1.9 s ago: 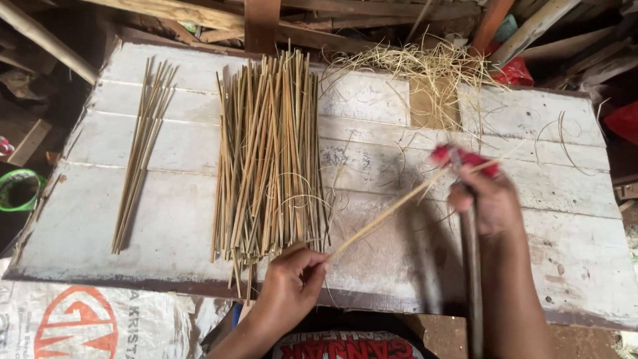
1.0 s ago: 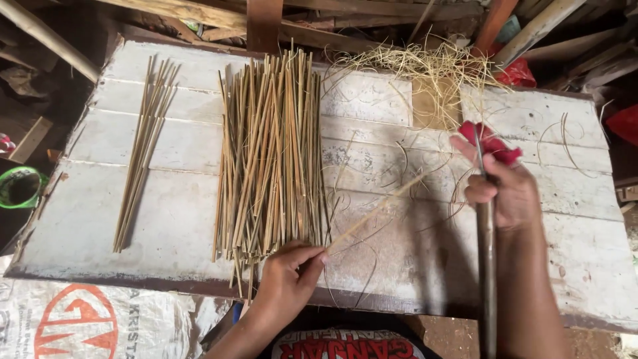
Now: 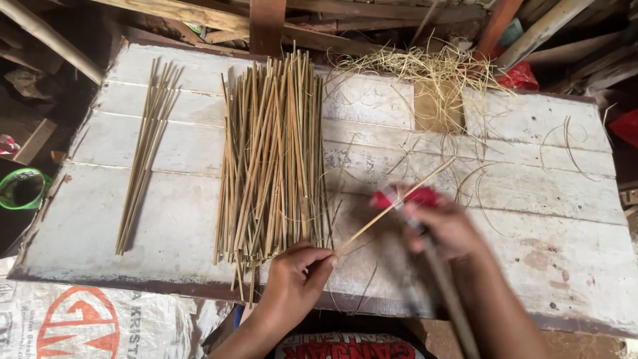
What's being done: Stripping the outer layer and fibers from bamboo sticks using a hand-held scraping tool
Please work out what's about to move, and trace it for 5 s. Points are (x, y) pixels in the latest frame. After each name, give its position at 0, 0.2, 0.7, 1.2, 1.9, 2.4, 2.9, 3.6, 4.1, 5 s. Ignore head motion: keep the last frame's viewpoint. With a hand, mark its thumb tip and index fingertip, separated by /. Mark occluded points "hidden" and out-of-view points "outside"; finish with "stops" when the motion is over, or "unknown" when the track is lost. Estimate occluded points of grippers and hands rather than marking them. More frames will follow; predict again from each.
thin bamboo stick: (394, 205) (379, 206) (377, 217) (382, 210) (383, 202) (372, 200) (365, 201) (357, 200) (365, 205) (334, 235)
long-handled scraping knife: (439, 269) (470, 247) (472, 241) (469, 239) (386, 282) (380, 281) (380, 282) (377, 281) (403, 273) (425, 265)
left hand: (335, 263)/(339, 261) (322, 262)/(328, 261) (319, 268)/(322, 269) (321, 262)/(325, 257) (326, 243)/(329, 241) (318, 238)/(322, 239) (319, 234)/(323, 227) (317, 232)/(317, 237) (304, 237)/(314, 246) (322, 244)/(332, 238)
right hand: (406, 208)/(387, 193) (456, 179)/(439, 155) (468, 173)/(443, 150) (460, 164)/(444, 146) (352, 237)/(350, 231) (347, 234)/(337, 229) (346, 236)/(339, 228) (340, 235)/(341, 227) (373, 214)/(371, 189) (406, 206)/(389, 194)

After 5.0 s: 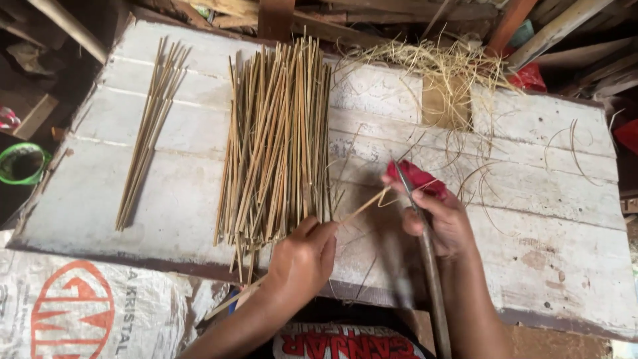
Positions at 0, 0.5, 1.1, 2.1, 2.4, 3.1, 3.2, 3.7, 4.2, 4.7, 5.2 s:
thin bamboo stick: (339, 224) (352, 226) (347, 239) (359, 238) (337, 144) (324, 198) (336, 198) (403, 192) (374, 209) stops
long-handled scraping knife: (430, 257) (388, 276) (448, 258) (463, 252) (442, 262) (434, 256) (435, 254) (460, 255) (459, 252) (457, 248) (451, 244)
left hand: (327, 232)/(337, 227) (334, 238)/(344, 237) (340, 247)/(345, 251) (352, 244)/(363, 252) (335, 167)/(354, 158) (340, 191)/(342, 189) (330, 198)/(331, 196) (328, 227)/(330, 208) (334, 241)/(342, 238) (337, 246)/(340, 251) (335, 246)/(339, 250)
right hand: (413, 199)/(397, 186) (360, 237)/(351, 224) (437, 193)/(417, 172) (467, 192)/(438, 177) (441, 214)/(431, 190) (430, 197)/(409, 178) (427, 193)/(404, 184) (455, 193)/(440, 183) (432, 174)/(412, 156) (427, 170)/(408, 155) (422, 169)/(402, 155)

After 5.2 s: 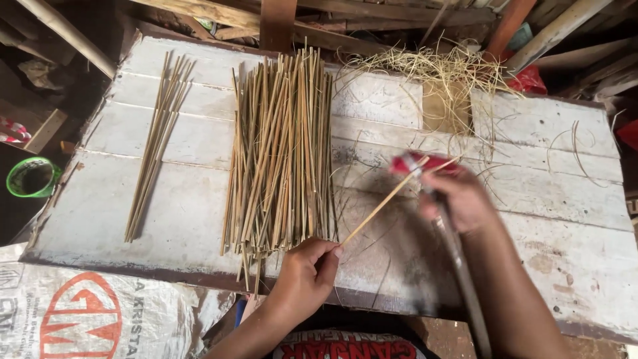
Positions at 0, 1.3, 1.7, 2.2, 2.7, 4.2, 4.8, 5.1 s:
thin bamboo stick: (377, 210) (382, 215) (369, 208) (373, 212) (370, 214) (357, 217) (352, 219) (343, 233)
long-handled scraping knife: (455, 249) (459, 240) (391, 280) (394, 282) (392, 281) (387, 280) (384, 279) (448, 246)
left hand: (339, 252)/(343, 257) (352, 249)/(358, 251) (340, 241)/(347, 242) (339, 243)/(348, 235) (342, 241)/(346, 239) (334, 233)/(342, 227) (332, 228)/(336, 231) (328, 242)/(331, 244)
right hand: (423, 176)/(404, 162) (447, 173)/(446, 178) (359, 243)/(353, 239) (361, 243)/(347, 238) (360, 242)/(353, 237) (355, 237)/(347, 230) (353, 237)/(350, 232) (434, 178)/(420, 169)

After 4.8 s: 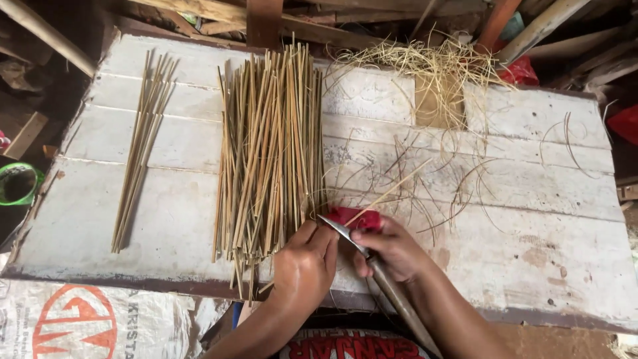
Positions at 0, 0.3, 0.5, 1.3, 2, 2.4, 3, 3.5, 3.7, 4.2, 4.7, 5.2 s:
thin bamboo stick: (351, 221) (342, 236) (349, 224) (343, 227) (334, 237) (330, 243) (321, 186) (386, 210) (384, 200) (388, 201) (389, 196) (383, 203)
long-handled scraping knife: (385, 282) (449, 248) (387, 280) (386, 278) (411, 274) (441, 259) (429, 266) (432, 274) (399, 278) (395, 285) (387, 284) (391, 280)
left hand: (331, 231)/(334, 234) (327, 246)/(330, 248) (334, 229)/(337, 230) (335, 233)/(341, 231) (335, 239)/(337, 239) (333, 247)/(331, 240) (313, 188)/(317, 180) (333, 251)/(341, 256) (333, 249)/(341, 257) (333, 247)/(341, 252) (336, 241)/(341, 243) (331, 238)/(338, 239)
right hand: (352, 240)/(349, 234) (434, 178)/(420, 168) (355, 236)/(350, 227) (356, 235)/(344, 228) (385, 216)/(380, 191) (432, 201)/(412, 183) (426, 205)/(403, 202) (409, 212)/(395, 190) (368, 230)/(364, 217) (361, 237)/(344, 217) (352, 238)/(344, 236) (361, 238)/(349, 211)

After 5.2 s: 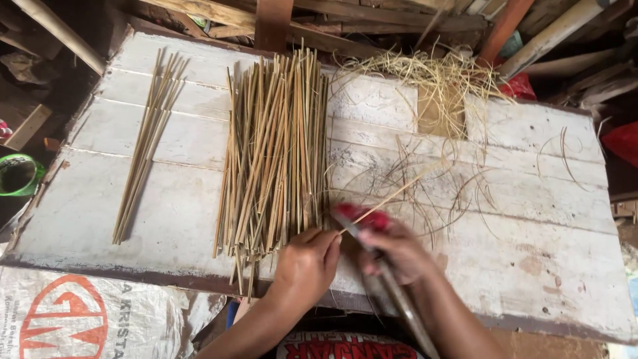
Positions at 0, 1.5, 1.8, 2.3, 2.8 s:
thin bamboo stick: (382, 203) (371, 213) (372, 193) (335, 231) (332, 240)
long-handled scraping knife: (389, 279) (453, 248) (383, 276) (394, 270) (417, 263)
left hand: (331, 237)/(338, 239) (308, 253)/(310, 256) (315, 229)/(321, 236) (328, 236)/(336, 232) (326, 244)/(336, 241)
right hand: (361, 237)/(348, 212) (436, 182)/(423, 179) (351, 228)/(338, 215) (368, 224)/(355, 214) (396, 202)/(377, 190)

